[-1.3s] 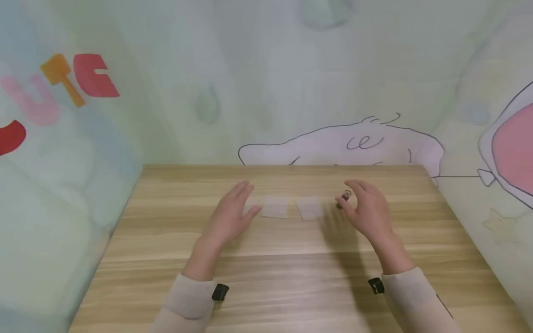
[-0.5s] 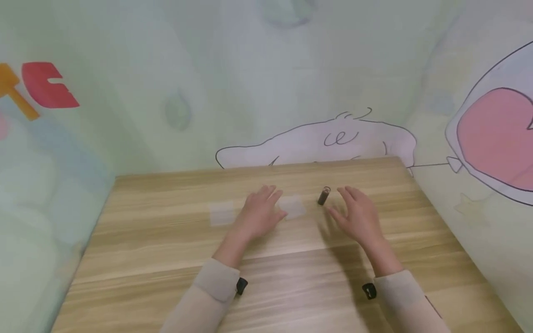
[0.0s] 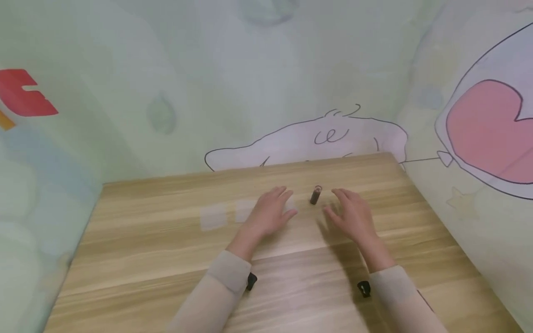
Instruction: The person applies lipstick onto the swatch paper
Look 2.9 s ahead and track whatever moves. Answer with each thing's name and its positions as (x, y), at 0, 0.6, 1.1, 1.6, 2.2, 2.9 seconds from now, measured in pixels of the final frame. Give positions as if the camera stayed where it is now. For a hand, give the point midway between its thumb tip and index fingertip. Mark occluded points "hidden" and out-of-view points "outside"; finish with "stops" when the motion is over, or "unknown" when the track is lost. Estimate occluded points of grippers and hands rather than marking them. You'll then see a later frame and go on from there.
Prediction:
left hand: (284, 199) (298, 196) (303, 190) (308, 190) (309, 190) (303, 188)
right hand: (318, 198) (311, 196) (306, 195) (305, 198) (304, 196) (298, 195)

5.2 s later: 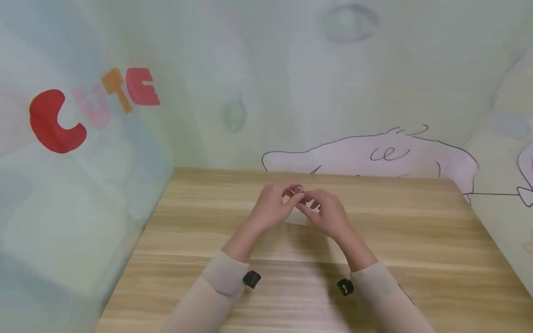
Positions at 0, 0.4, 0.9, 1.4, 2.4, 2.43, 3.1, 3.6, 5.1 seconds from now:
lipstick cap: (297, 190) (284, 192) (280, 198) (281, 200) (280, 202) (280, 202) (261, 195) (260, 195) (244, 194)
left hand: (293, 190) (280, 192) (271, 197) (270, 201) (277, 204) (277, 205) (259, 197) (255, 196) (239, 195)
right hand: (287, 199) (280, 202) (280, 204) (282, 204) (279, 205) (279, 205) (299, 198) stops

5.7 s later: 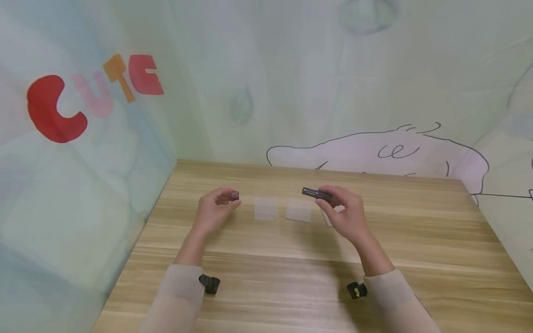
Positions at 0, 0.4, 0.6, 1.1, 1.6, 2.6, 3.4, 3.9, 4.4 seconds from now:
black lipstick tube: (317, 193) (317, 194) (316, 194) (318, 195) (314, 194) (300, 197) (295, 198) (290, 199) (290, 200)
left hand: (230, 197) (229, 202) (230, 204) (231, 205) (237, 189) (285, 197) (283, 198) stops
right hand: (307, 196) (307, 197) (307, 197) (308, 197) (305, 197) (292, 200) (285, 201) stops

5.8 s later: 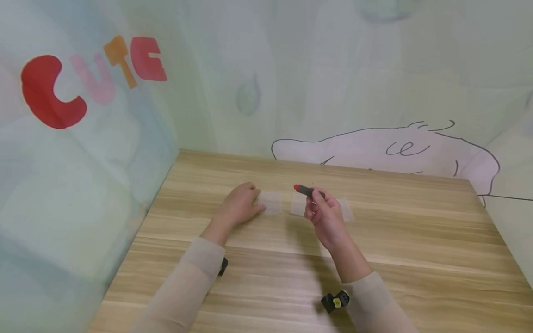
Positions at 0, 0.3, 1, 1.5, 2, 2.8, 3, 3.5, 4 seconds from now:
black lipstick tube: (308, 191) (308, 191) (307, 191) (309, 191) (305, 193) (288, 202) (287, 201) (286, 202) (285, 210)
left hand: (253, 199) (252, 201) (259, 207) (266, 213) stops
right hand: (301, 191) (301, 191) (300, 190) (302, 190) (297, 192) (275, 201) (274, 201) (273, 201) (270, 211)

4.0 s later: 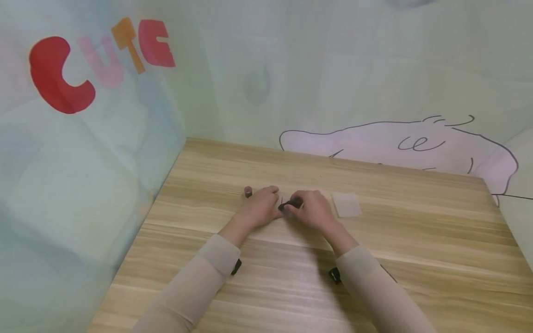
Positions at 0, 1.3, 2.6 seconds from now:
black lipstick tube: (292, 203) (313, 190) (331, 189)
lipstick cap: (247, 191) (241, 188) (230, 192)
left hand: (271, 207) (258, 204) (291, 193)
right hand: (277, 204) (299, 190) (317, 189)

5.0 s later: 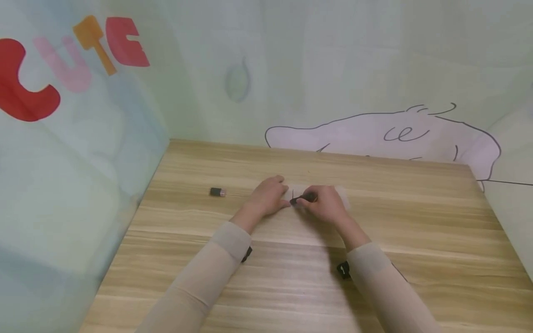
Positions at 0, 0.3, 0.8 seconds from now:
black lipstick tube: (304, 198) (306, 194) (328, 182)
right hand: (289, 199) (292, 195) (314, 183)

